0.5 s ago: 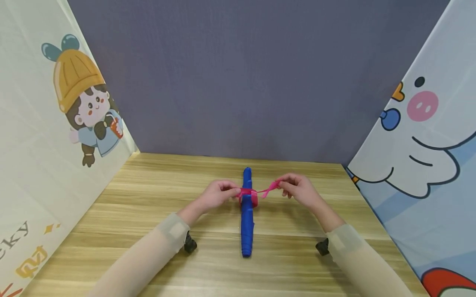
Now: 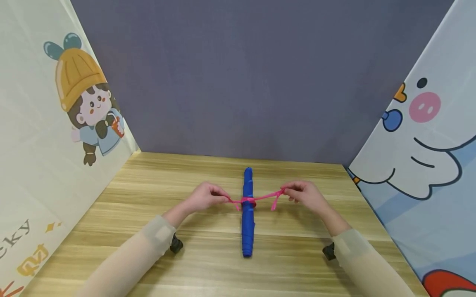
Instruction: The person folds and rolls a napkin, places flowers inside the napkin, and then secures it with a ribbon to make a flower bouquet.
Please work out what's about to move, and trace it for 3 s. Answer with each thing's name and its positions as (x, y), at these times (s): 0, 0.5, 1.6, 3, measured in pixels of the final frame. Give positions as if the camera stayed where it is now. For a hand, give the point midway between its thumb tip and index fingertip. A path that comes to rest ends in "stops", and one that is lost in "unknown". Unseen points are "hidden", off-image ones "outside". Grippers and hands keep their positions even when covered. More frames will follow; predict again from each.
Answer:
left hand: (230, 201) (222, 206) (215, 205) (211, 213)
right hand: (286, 191) (289, 200) stops

